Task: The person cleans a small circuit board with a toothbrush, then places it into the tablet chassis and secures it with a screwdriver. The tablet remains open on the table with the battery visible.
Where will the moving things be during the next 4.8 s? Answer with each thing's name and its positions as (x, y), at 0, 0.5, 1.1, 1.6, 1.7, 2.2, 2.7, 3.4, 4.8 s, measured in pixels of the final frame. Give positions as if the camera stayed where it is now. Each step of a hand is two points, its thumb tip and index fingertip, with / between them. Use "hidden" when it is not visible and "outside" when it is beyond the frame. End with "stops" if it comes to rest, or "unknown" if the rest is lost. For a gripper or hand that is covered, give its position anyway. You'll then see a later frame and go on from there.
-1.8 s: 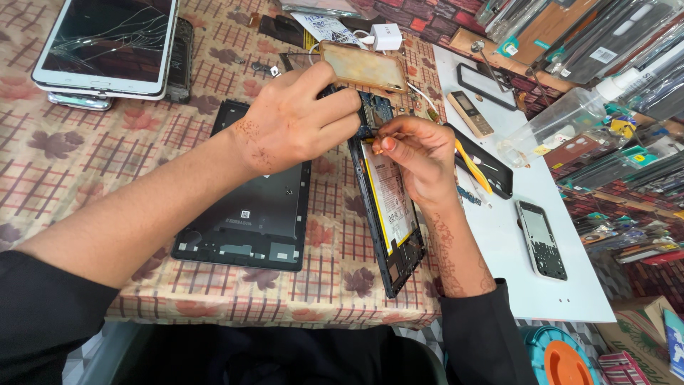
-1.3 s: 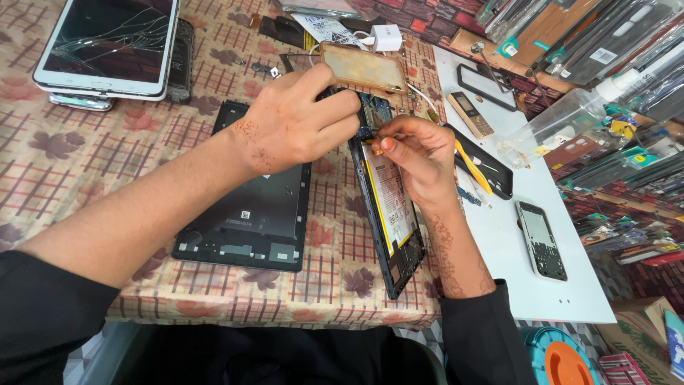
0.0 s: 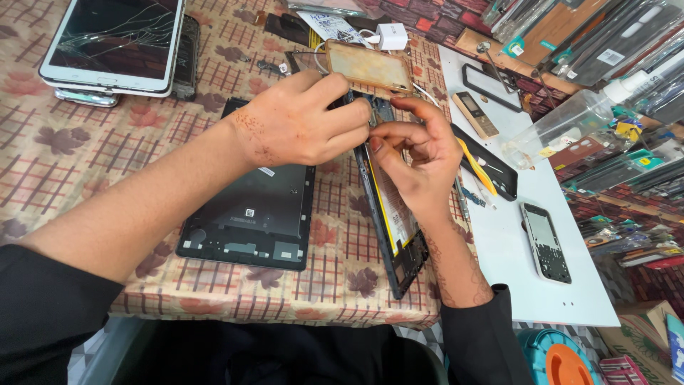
open tablet chassis with battery: (389, 197) (391, 196) (392, 197) (385, 197) (384, 196) (381, 196) (384, 196) (374, 203) (361, 197)
left hand: (343, 138)/(345, 126) (344, 138)/(346, 128) (342, 139)/(349, 124) (341, 139)/(347, 126) (341, 138)/(345, 125) (341, 134)/(339, 127) (334, 140)/(337, 135) (358, 144)/(363, 119) (356, 169)/(334, 97)
right hand: (375, 143)/(398, 103) (377, 138)/(401, 96) (375, 141)/(397, 115) (368, 141)/(393, 127) (369, 142)/(393, 128) (378, 140)/(390, 106) (398, 131)/(400, 106) (368, 150)/(370, 135) (382, 127)/(381, 115)

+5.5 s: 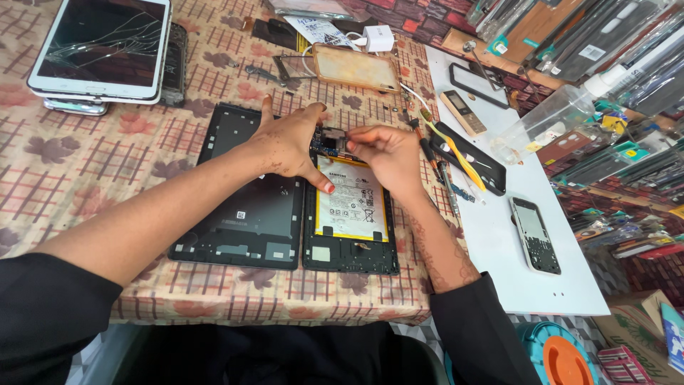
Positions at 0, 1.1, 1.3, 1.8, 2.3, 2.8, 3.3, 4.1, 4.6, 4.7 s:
left hand: (330, 195)/(320, 117) (326, 201)/(330, 140) (325, 202)/(330, 143) (324, 141)/(321, 132) (321, 150)/(316, 145) (319, 154)/(314, 149) (298, 153)/(315, 151) (293, 144)/(318, 151) (279, 138)/(307, 144) (277, 139)/(302, 144)
right hand: (353, 147)/(352, 139) (356, 157)/(354, 147) (355, 156)/(353, 146) (350, 159)/(345, 149) (338, 166)/(329, 156) (357, 152)/(343, 146) (362, 157)/(344, 154) (364, 157)/(337, 135) (356, 163)/(330, 136) (361, 163)/(330, 140)

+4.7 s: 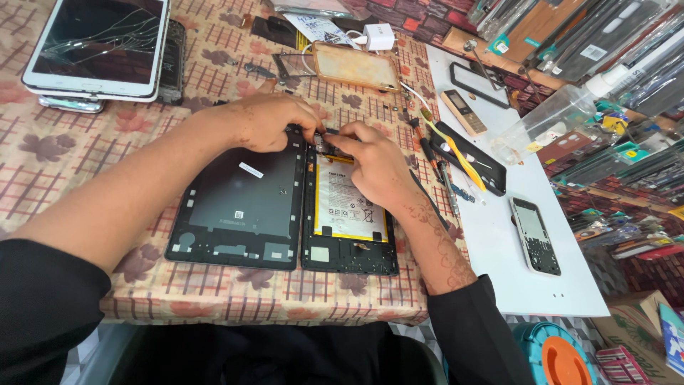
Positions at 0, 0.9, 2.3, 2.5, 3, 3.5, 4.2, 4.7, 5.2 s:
silver precision screwdriver: (449, 189) (449, 189) (370, 124) (336, 140) (326, 133) (324, 132) (331, 131) (338, 130) (376, 120)
left hand: (275, 138)/(301, 144) (292, 150)/(302, 146) (271, 127)/(278, 101) (272, 130)/(277, 102) (272, 128)/(283, 115) (272, 129)/(282, 118) (272, 129)/(284, 118) (286, 135)/(287, 117) (293, 123)/(310, 122)
right hand: (360, 163)/(329, 140) (353, 146)/(347, 112) (385, 122)/(399, 98) (348, 137)/(365, 112) (341, 138)/(359, 132) (340, 139)/(358, 133) (344, 137)/(363, 130) (350, 133)/(369, 125) (387, 120)/(404, 108)

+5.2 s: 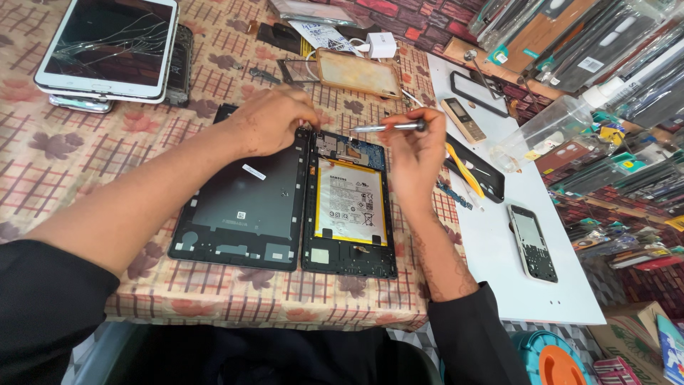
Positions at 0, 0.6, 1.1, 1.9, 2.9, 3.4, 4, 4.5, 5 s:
silver precision screwdriver: (383, 127) (410, 130) (391, 131) (386, 132) (383, 132) (363, 113) (367, 105) stops
left hand: (299, 128)/(316, 128) (332, 168)/(342, 156) (335, 169)/(336, 160) stops
right hand: (393, 127)/(410, 116) (420, 127)/(434, 114) (399, 130)/(413, 119) (394, 132)/(408, 119) (391, 132)/(401, 117) (360, 110)/(383, 74) (353, 115)/(387, 74) (353, 115)/(381, 74) (358, 110)/(388, 73)

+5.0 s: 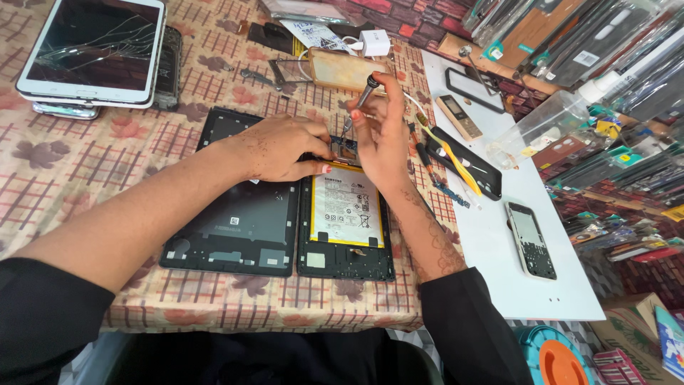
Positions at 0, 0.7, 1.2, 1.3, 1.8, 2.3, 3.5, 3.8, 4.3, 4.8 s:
silver precision screwdriver: (358, 106) (359, 111) (358, 112) (357, 112) (361, 111) (366, 108) (371, 114) (332, 134) (324, 139) (323, 138)
left hand: (326, 173)/(327, 162) (324, 180)/(332, 161) (323, 180)/(324, 137) (323, 181)/(323, 137) (320, 181)/(322, 141) (319, 180)/(316, 142) (287, 199)/(321, 124) (283, 192)/(298, 126) stops
right hand: (352, 113)/(380, 75) (352, 119)/(378, 80) (349, 118)/(378, 84) (344, 121)/(377, 85) (354, 118)/(382, 85) (353, 120)/(392, 82) (359, 118)/(400, 95) (331, 135)/(348, 109) (331, 139)/(339, 118) (328, 139)/(339, 116)

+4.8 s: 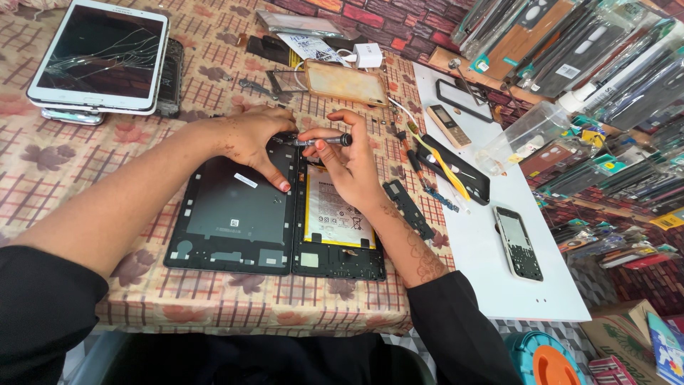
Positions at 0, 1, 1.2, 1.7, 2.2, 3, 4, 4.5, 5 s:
silver precision screwdriver: (315, 141) (379, 140) (387, 139) (380, 141) (380, 141) (380, 141) (367, 146) (363, 137) (369, 134)
left hand: (280, 194)/(289, 132) (307, 155)/(319, 144) (312, 171)/(335, 167) (325, 177)/(334, 172) (324, 174)/(334, 171) (323, 176)/(333, 172) (321, 176)/(338, 165) (325, 183)/(335, 167) (326, 188)/(335, 169)
right hand: (320, 141)/(330, 120) (395, 111)/(396, 106) (405, 108)/(403, 106) (397, 112)/(393, 109) (395, 112)/(392, 113) (392, 112)/(390, 113) (361, 142)/(369, 125) (358, 143)/(378, 109) (359, 145)/(392, 109)

